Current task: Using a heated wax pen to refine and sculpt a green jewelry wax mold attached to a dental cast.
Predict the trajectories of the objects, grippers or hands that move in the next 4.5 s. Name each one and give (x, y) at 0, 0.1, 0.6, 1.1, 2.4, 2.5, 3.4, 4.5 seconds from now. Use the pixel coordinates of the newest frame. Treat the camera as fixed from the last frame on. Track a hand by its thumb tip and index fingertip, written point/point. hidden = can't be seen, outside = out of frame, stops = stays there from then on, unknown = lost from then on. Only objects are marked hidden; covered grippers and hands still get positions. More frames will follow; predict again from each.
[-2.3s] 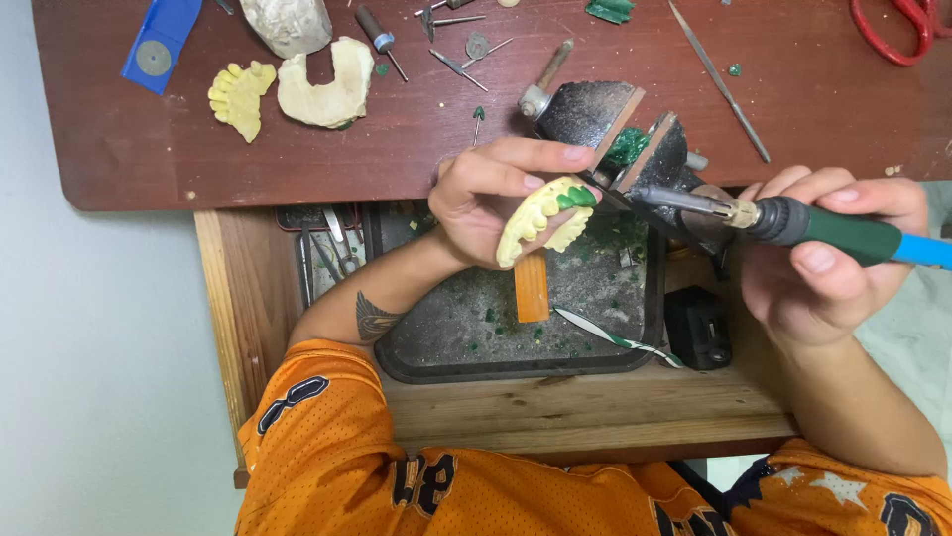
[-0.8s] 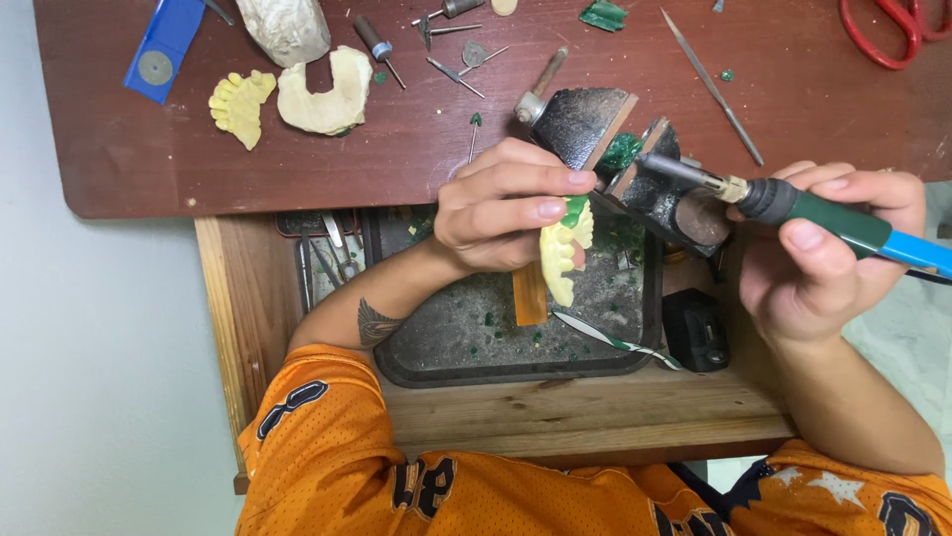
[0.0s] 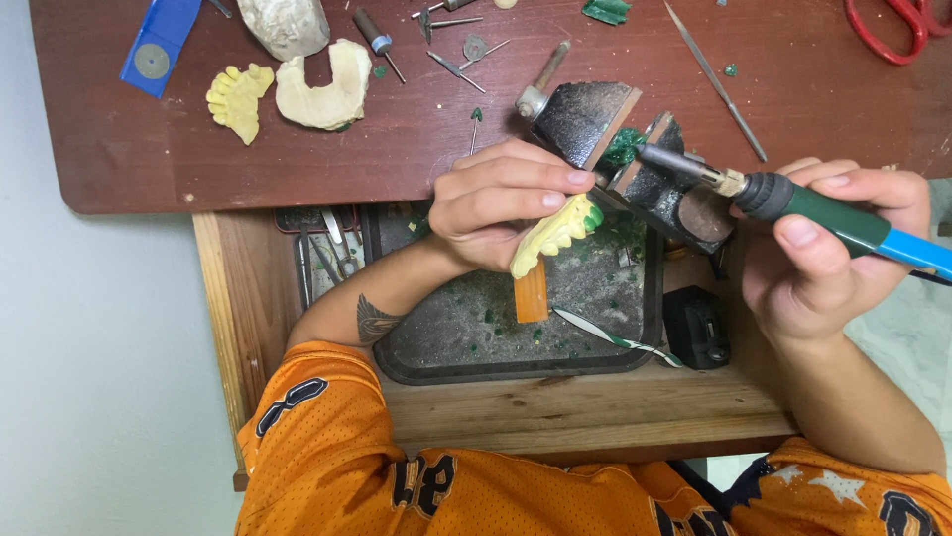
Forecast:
green and blue heated wax pen: (800, 204) (804, 208) (776, 249) stops
right hand: (792, 221)/(840, 188) (803, 228)/(847, 188) (761, 276)/(808, 231) (760, 272)/(807, 230) stops

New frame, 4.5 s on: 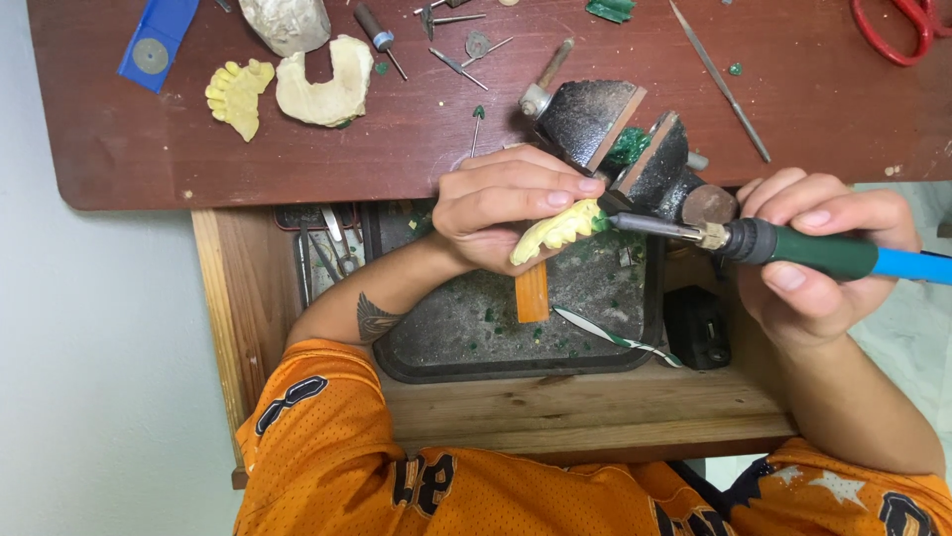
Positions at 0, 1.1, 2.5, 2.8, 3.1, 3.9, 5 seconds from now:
yellow dental cast with green wax teeth: (559, 228) (558, 234) (558, 234) (536, 230) (557, 246) (560, 244) (547, 232)
green and blue heated wax pen: (784, 246) (781, 250) (809, 233) (815, 220) (813, 216) (803, 215) (771, 264)
left hand: (586, 228)/(570, 204) (584, 234)/(576, 215) (574, 241)/(553, 224) (559, 235)/(510, 220) (581, 242)/(529, 226) (575, 237)/(562, 221) (570, 232)/(563, 206)
right hand: (771, 269)/(817, 228) (769, 274)/(812, 233) (805, 260)/(845, 215) (818, 246)/(858, 206) (805, 237)/(853, 199) (794, 232)/(841, 198) (750, 287)/(801, 248)

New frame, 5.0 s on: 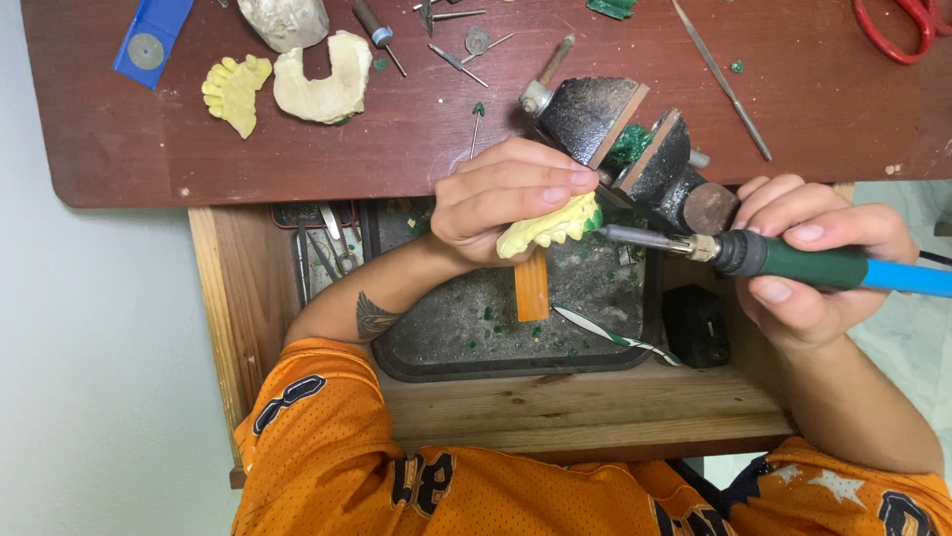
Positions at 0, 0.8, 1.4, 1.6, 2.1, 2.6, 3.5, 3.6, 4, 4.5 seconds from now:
right hand: (754, 281)/(806, 241) (757, 282)/(810, 241) (757, 280)/(810, 238) (754, 278)/(808, 239) (761, 281)/(809, 240) (759, 280)/(809, 241) (764, 282)/(813, 245) (764, 283)/(814, 243) (766, 282)/(816, 241) (778, 279)/(826, 233)

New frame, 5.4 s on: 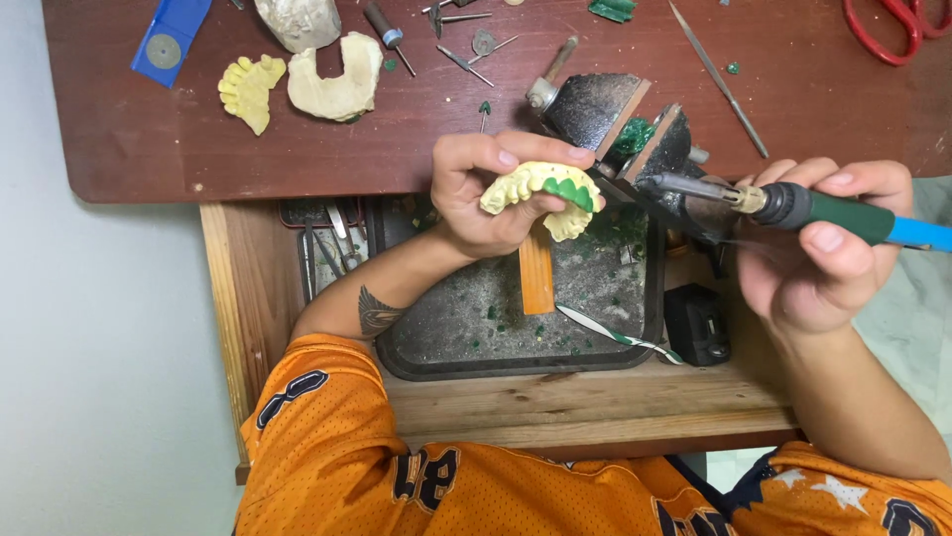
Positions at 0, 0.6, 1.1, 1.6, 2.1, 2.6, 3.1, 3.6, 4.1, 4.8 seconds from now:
yellow dental cast with green wax teeth: (544, 192) (509, 159) (523, 155) (536, 201) (537, 215) (542, 242) (545, 248) (561, 221) (539, 213) (539, 199)
green and blue heated wax pen: (809, 208) (800, 230) (800, 227) (812, 223) (804, 225) (807, 226) (811, 226) (826, 208) (804, 207) (798, 203)
left hand: (562, 200)/(497, 164) (498, 147)/(502, 96) (515, 136)/(491, 90) (533, 192)/(533, 128) (530, 234)/(536, 147) (543, 284)/(528, 178) (536, 291)/(528, 188) (567, 287)/(538, 171) (581, 286)/(587, 231) (553, 268)/(561, 207)
right hand: (813, 235)/(840, 188) (798, 258)/(833, 212) (796, 254)/(832, 210) (814, 250)/(840, 204) (805, 248)/(834, 205) (807, 250)/(836, 205) (813, 252)/(840, 209) (826, 233)/(863, 191) (796, 228)/(843, 193) (784, 223)/(838, 189)

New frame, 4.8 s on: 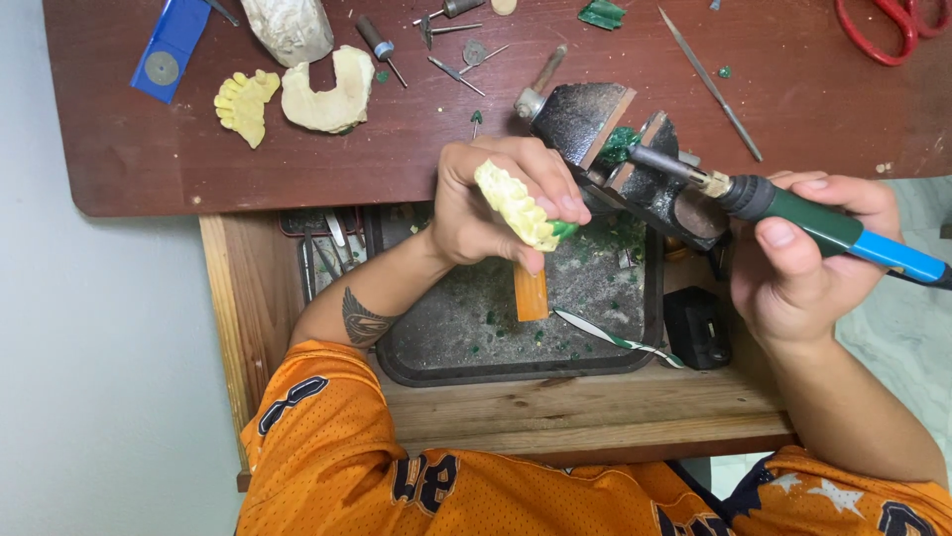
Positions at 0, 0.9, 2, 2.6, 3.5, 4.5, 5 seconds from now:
yellow dental cast with green wax teeth: (522, 208) (528, 186) stops
green and blue heated wax pen: (782, 207) (787, 205) (745, 230) stops
left hand: (538, 276)/(543, 216) (531, 253)/(537, 156) (541, 234)/(523, 157) stops
right hand: (770, 227)/(821, 193) (779, 226)/(826, 190) (727, 258)/(768, 214) stops

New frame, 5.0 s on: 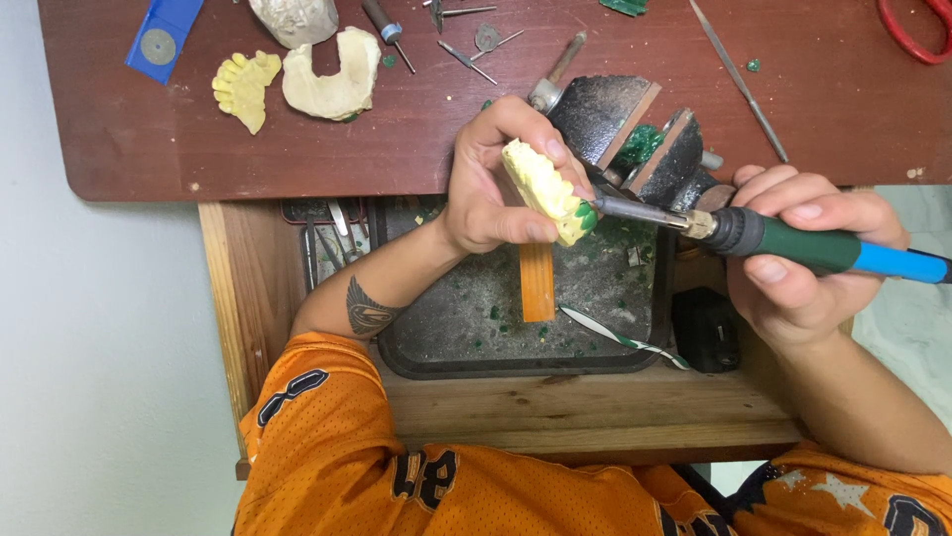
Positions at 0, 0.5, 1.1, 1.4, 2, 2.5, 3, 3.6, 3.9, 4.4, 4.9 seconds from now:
yellow dental cast with green wax teeth: (547, 192) (551, 190) (553, 188) (553, 189) (564, 192) (562, 254) (492, 322) (492, 279) (474, 193) (506, 153) (550, 223)
green and blue heated wax pen: (773, 237) (778, 240) (774, 240) (774, 241) (827, 229) (847, 223) (835, 225) (830, 227) (827, 227) (821, 220) (814, 218)
left hand: (556, 241)/(545, 154) (558, 235)/(559, 154) (555, 235)/(563, 150) (556, 236)/(565, 151) (543, 239)/(583, 100) (554, 298)/(558, 191) (534, 372)/(453, 413) (515, 325)/(425, 334) (446, 202)/(448, 120) (557, 227)/(472, 68) (571, 267)/(503, 201)
right hand: (749, 267)/(803, 221) (755, 268)/(808, 222) (750, 270)/(801, 224) (750, 270)/(802, 224) (821, 260)/(859, 208) (847, 249)/(877, 202) (833, 253)/(865, 204) (827, 253)/(857, 206) (825, 255)/(857, 206) (815, 241)/(856, 201) (800, 240)/(853, 205)

